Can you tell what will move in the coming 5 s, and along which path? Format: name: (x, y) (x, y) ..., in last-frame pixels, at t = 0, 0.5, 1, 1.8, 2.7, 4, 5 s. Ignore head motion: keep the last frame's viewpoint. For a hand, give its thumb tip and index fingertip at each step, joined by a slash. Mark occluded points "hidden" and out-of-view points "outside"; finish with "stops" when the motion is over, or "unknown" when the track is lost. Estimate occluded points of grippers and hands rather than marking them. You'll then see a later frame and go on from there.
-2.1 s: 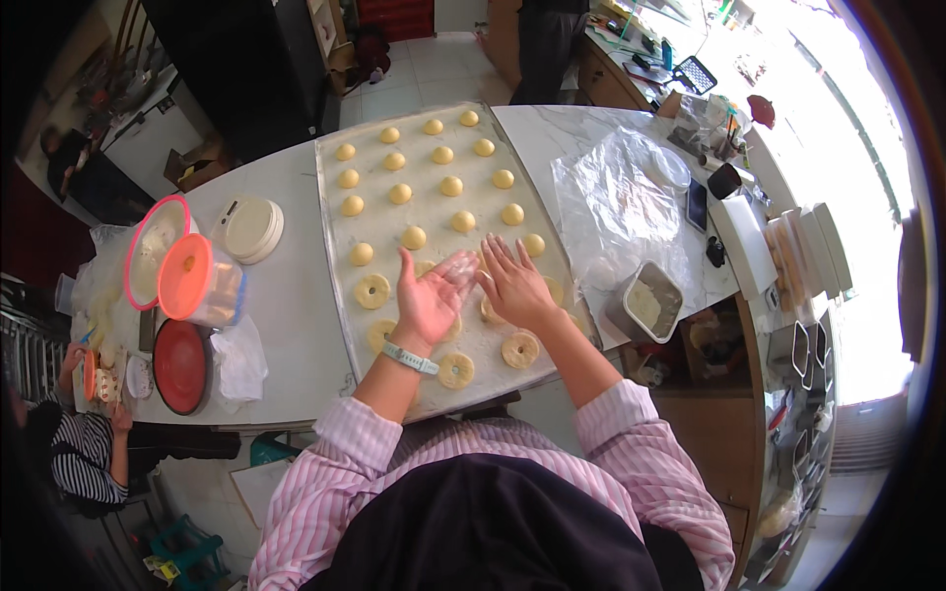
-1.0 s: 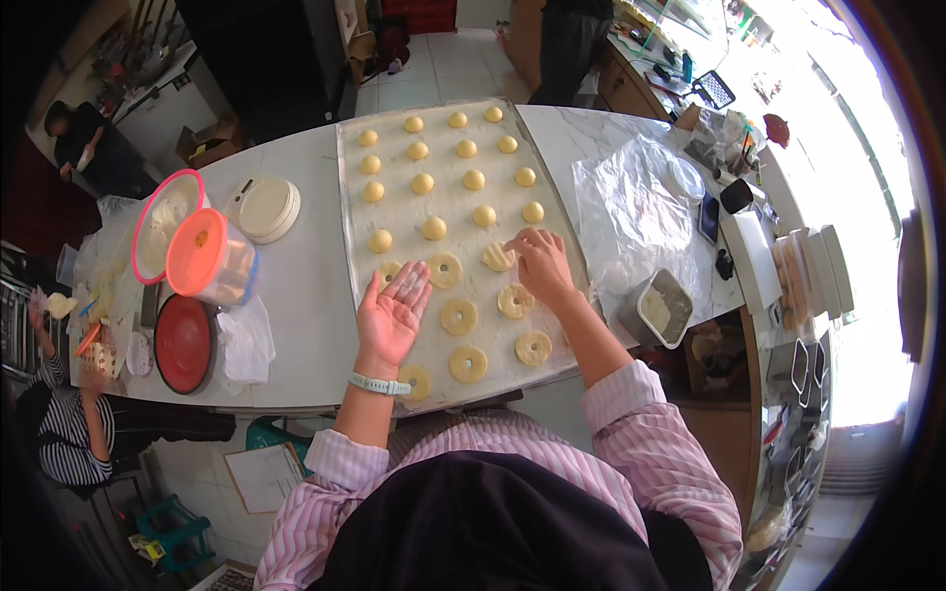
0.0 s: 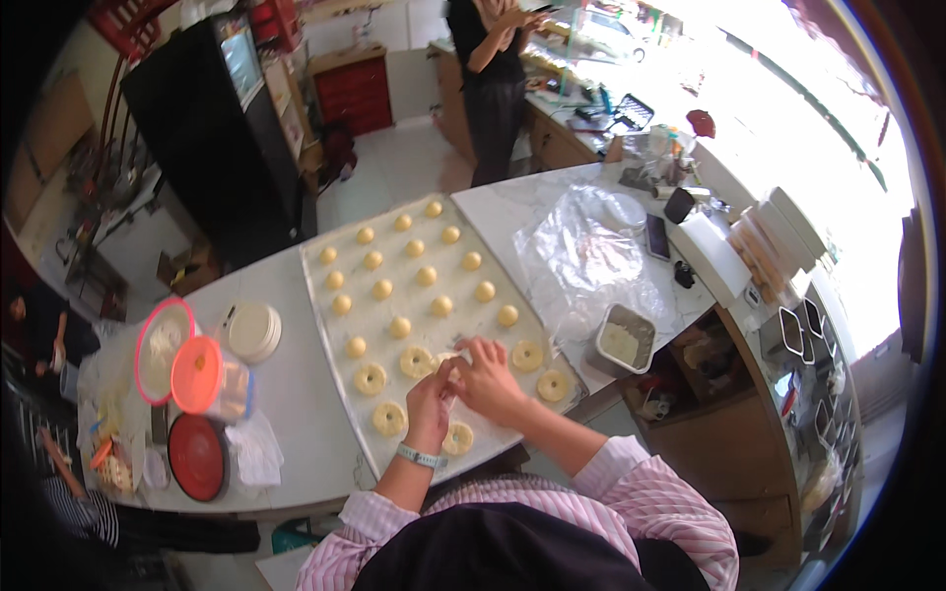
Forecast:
pale yellow dough piece: (452, 368) (470, 359) (453, 384) (422, 410) (473, 366) (468, 337) (463, 337)
left hand: (441, 368)/(448, 366) (466, 363)/(465, 355) (442, 374)/(445, 363) (424, 393)/(433, 388) (465, 353)/(473, 357) (406, 336)/(420, 338) (482, 365)/(469, 333)
right hand: (453, 383)/(454, 363) (475, 363)/(477, 346) (459, 379)/(459, 365) (442, 400)/(439, 386) (484, 352)/(478, 343) (472, 338)/(469, 329) (622, 344)/(616, 334)

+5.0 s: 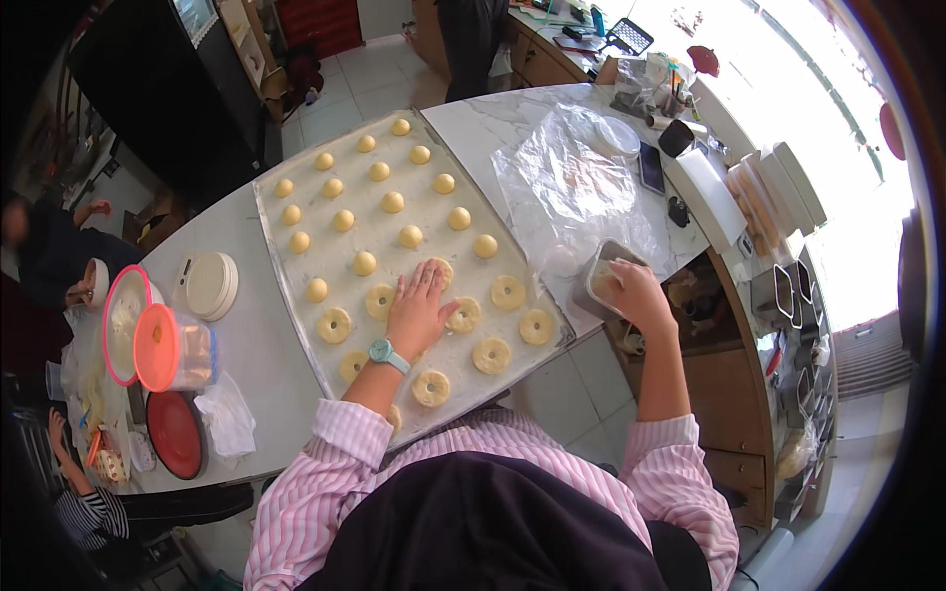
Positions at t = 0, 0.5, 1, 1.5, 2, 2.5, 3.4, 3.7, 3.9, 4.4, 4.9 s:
pale yellow dough piece: (485, 245) (485, 245) (485, 245) (485, 245) (481, 249) (459, 292) (467, 304) (469, 314) stops
left hand: (456, 302)/(440, 266) (386, 265)/(453, 263) (350, 281)/(400, 269) (358, 281)/(399, 268) (373, 282)/(408, 272) (442, 293)/(453, 292) (457, 300)/(456, 287) (462, 299)/(465, 290) (467, 303)/(470, 295) (470, 298)/(474, 294) (463, 295)/(470, 295)
right hand: (612, 284)/(606, 272) (477, 264)/(487, 233) (469, 274)/(477, 238) (499, 260)/(492, 237) (497, 260)/(489, 252) (455, 310)/(461, 288) (473, 305)/(469, 286) (478, 308)/(472, 288) (476, 315)/(466, 291) (484, 305)/(476, 290) (487, 300)/(481, 287)

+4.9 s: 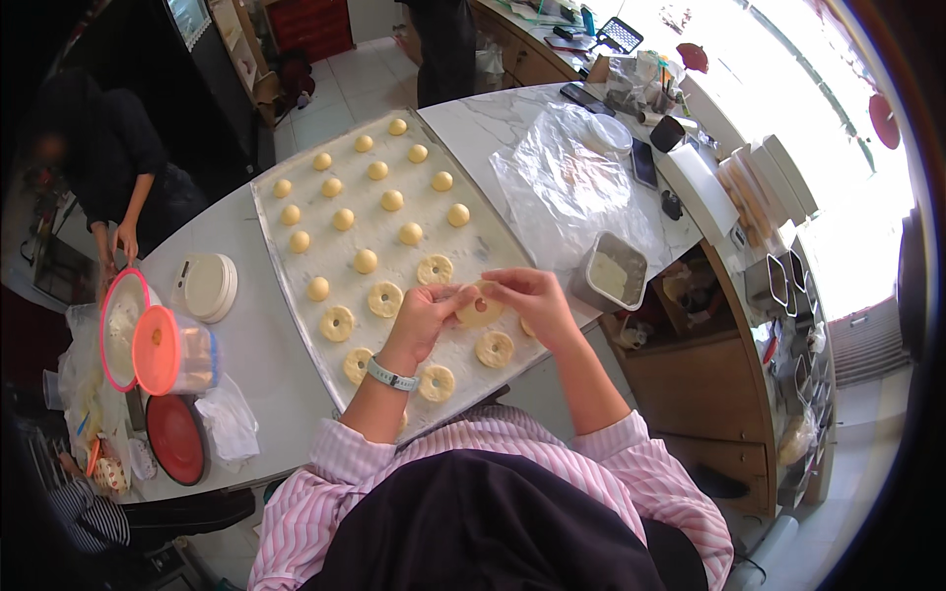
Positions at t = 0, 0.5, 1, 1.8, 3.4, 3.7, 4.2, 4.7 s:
pale yellow dough piece: (479, 306) (483, 305) (481, 307) (485, 246) stops
left hand: (468, 288)/(474, 289) (471, 290)/(477, 290) (475, 289)/(478, 289) (413, 278)/(418, 272) (359, 279)/(400, 271) (364, 278)/(399, 271) (369, 284)/(398, 274) (420, 272)/(439, 271)
right hand: (492, 293)/(485, 281) (496, 294)/(489, 280) (494, 301)/(487, 281) (557, 224)/(553, 212) (449, 243)/(453, 207) (456, 236)/(454, 205) (477, 225)/(466, 223) (451, 244)/(456, 228)

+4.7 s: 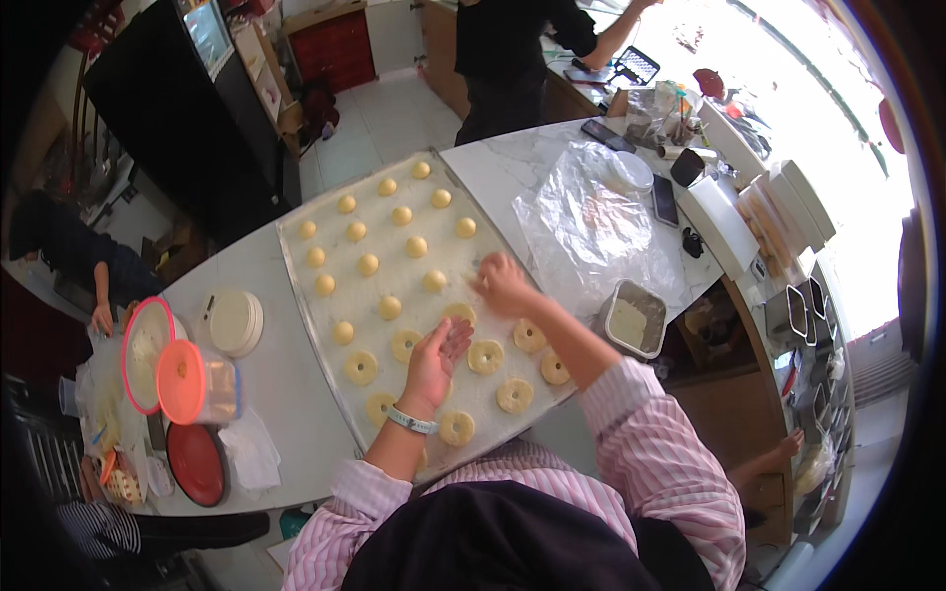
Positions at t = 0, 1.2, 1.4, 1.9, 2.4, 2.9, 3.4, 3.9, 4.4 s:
pale yellow dough piece: (482, 279) (494, 353) (498, 356) (506, 355) (501, 356) (498, 357) (497, 358) (489, 277) (475, 262)
left hand: (441, 321)/(460, 319) (478, 332)/(479, 318) (483, 335)/(486, 323) (488, 335)/(494, 329) (490, 336)/(496, 334) (492, 334)/(498, 335) (490, 331)/(495, 335) (430, 307)/(435, 295) (389, 322)/(400, 315)
right hand: (472, 290)/(477, 273) (497, 338)/(495, 320) (496, 341)/(495, 322) (506, 337)/(500, 321) (510, 341)/(503, 326) (515, 341)/(508, 325) (510, 346)/(503, 326) (490, 278)/(485, 269) (626, 272)/(623, 275)

